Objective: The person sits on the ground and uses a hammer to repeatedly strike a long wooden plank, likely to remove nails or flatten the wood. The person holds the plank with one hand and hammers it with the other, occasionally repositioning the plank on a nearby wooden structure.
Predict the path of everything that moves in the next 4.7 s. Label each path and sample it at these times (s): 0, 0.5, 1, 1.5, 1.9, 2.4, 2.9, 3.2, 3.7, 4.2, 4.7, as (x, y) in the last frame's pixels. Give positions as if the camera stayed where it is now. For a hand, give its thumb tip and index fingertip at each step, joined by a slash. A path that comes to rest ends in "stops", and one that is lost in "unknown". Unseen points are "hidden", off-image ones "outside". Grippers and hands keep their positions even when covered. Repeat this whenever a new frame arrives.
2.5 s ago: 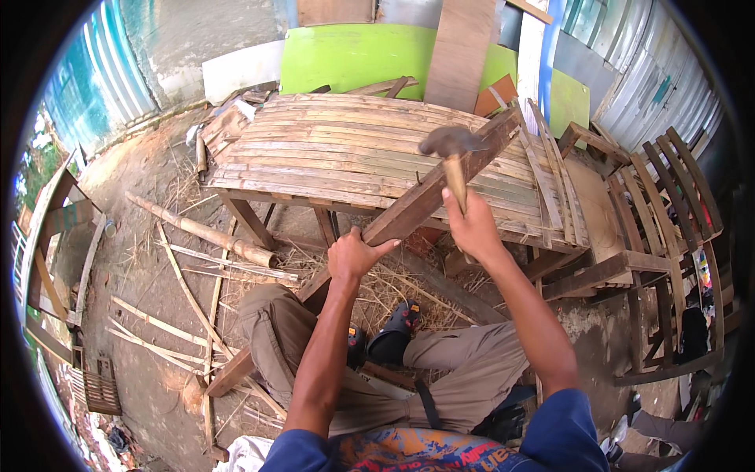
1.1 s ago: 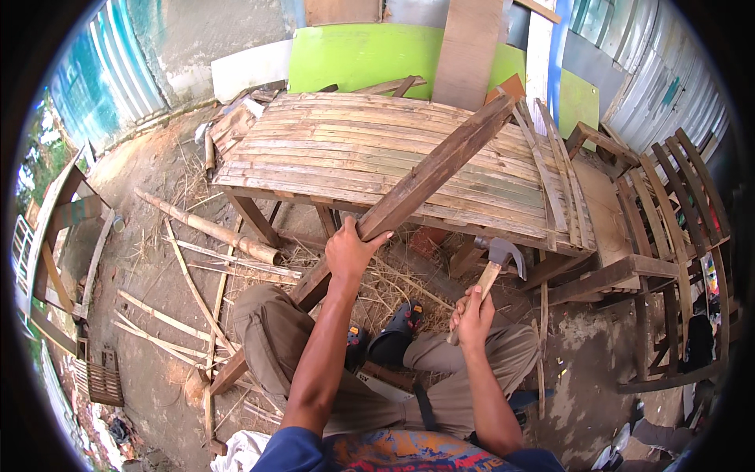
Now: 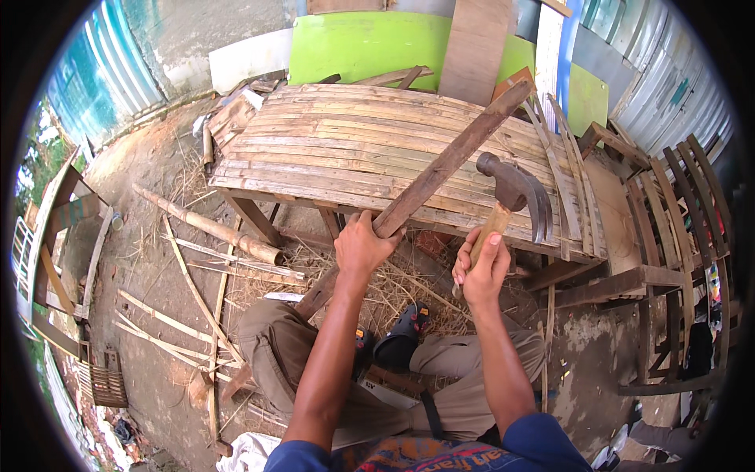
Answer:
claw hammer with wooden handle: (498, 221) (469, 202) (489, 195) (502, 207) (552, 218) (489, 222) (447, 206) (457, 202) (453, 180) (530, 169) (471, 143)
long dark wooden plank: (394, 216) (392, 218) (389, 218) (391, 213) (390, 217) (395, 210) (379, 205) stops
left hand: (403, 231)/(373, 214) (404, 233)/(371, 230) (401, 231)/(369, 228) (399, 232)/(368, 232) (400, 236)/(368, 233) (401, 228)/(369, 225) (393, 230)/(362, 228) (389, 227)/(356, 226) stops
right hand: (492, 230)/(465, 240) (483, 220)/(466, 236) (489, 210)/(470, 231) (489, 226)/(469, 234) (529, 234)/(493, 237) (476, 232)/(464, 235) (453, 226)/(451, 248) (456, 215)/(444, 240) (471, 178)/(459, 212) (518, 181)/(486, 200) (444, 174)/(446, 197)

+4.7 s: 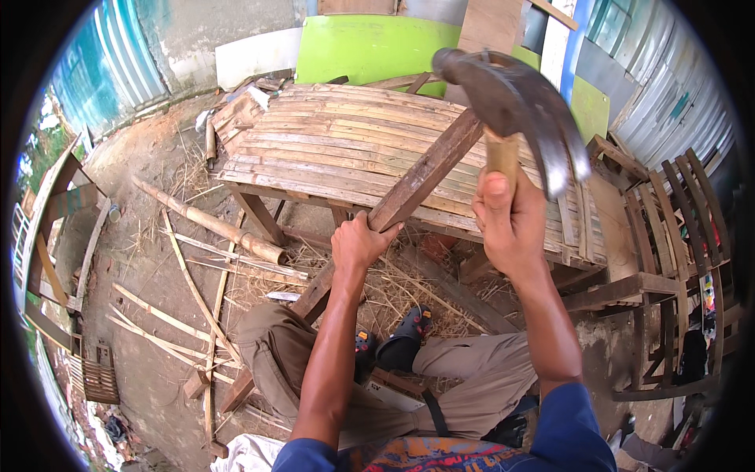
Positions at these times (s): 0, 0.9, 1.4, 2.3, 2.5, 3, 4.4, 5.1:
claw hammer with wooden handle: (503, 151) (514, 126) (490, 190) (451, 180) (453, 206) (449, 329) (448, 333) (432, 224)
long dark wooden plank: (389, 210) (391, 209) (393, 210) (392, 204) (384, 203) (367, 223) (354, 216) (363, 219)
left hand: (403, 229)/(365, 228) (400, 229)/(366, 226) (401, 228)/(366, 226) (396, 226)/(361, 225) (392, 222)/(355, 221) (371, 206)/(347, 216) (357, 248)/(332, 215) (363, 250)/(345, 225)
right hand: (480, 178)/(473, 200) (492, 154)/(479, 189) (464, 189)/(464, 205) (446, 191)/(452, 203) (449, 217)/(446, 247) (440, 334)/(438, 348) (441, 336)/(436, 349) (442, 226)/(449, 246)

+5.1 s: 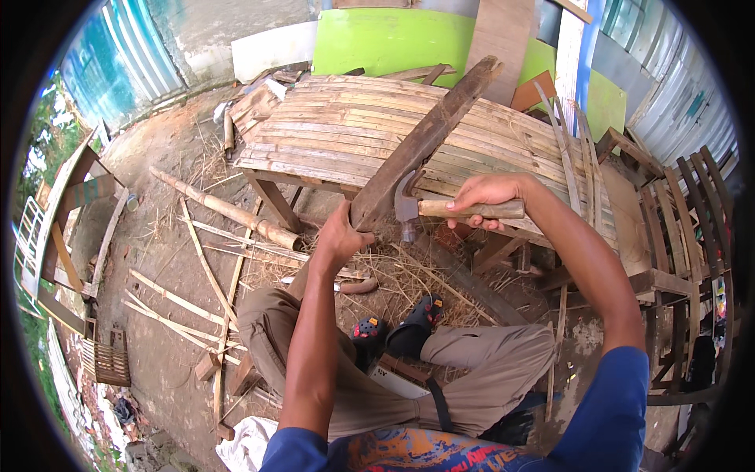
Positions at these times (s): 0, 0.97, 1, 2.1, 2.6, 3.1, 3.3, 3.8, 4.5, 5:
claw hammer with wooden handle: (439, 209) (457, 204) (456, 204) (441, 311) (443, 341) (461, 329) (472, 298) (449, 175) (445, 163) (450, 151)
long dark wooden plank: (373, 204) (383, 215) (382, 215) (360, 202) (367, 203) (390, 225) (395, 227) (396, 225) (400, 220) (401, 217)
left hand: (372, 235)/(355, 210) (377, 249)/(356, 220) (377, 248)/(355, 220) (350, 230)/(357, 221) (365, 236)/(356, 213) (389, 249)/(363, 224) (398, 246)/(364, 234) (404, 236)/(366, 242) (401, 234)/(365, 244) (396, 234)/(363, 244)
right hand: (448, 210)/(456, 231) (479, 203)/(481, 218) (479, 204)/(482, 219) (431, 326)/(435, 340) (433, 351)/(437, 365) (449, 339)/(452, 345) (458, 307)/(464, 305) (444, 192)/(459, 196) (441, 177)/(458, 179) (432, 166)/(450, 169)

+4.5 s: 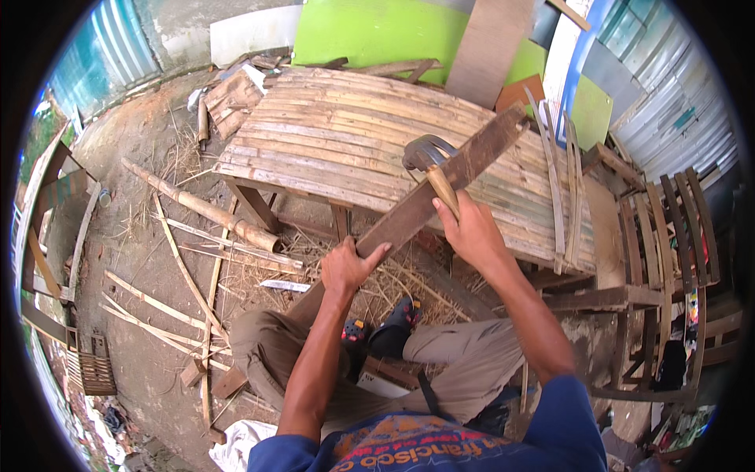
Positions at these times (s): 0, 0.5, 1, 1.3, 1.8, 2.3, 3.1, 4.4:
claw hammer with wooden handle: (440, 184) (447, 174) (486, 288) (474, 334) (475, 260) (493, 199) (478, 229) (491, 252)
long dark wooden plank: (387, 232) (388, 228) (381, 230) (385, 229) (386, 227) (395, 226) (395, 228) (407, 232)
left hand: (389, 247)/(351, 254) (384, 247)/(348, 254) (381, 256)/(348, 247) (389, 254)/(351, 245) (393, 246)/(363, 244) (395, 247)/(369, 245) (392, 247)/(369, 243) (398, 251)/(377, 247)
right hand: (437, 200)/(451, 200) (429, 190)/(445, 190) (473, 296)/(468, 308) (464, 339)/(461, 347) (463, 278)/(466, 269) (481, 222)/(495, 218) (471, 248)/(484, 250) (479, 259)/(491, 253)

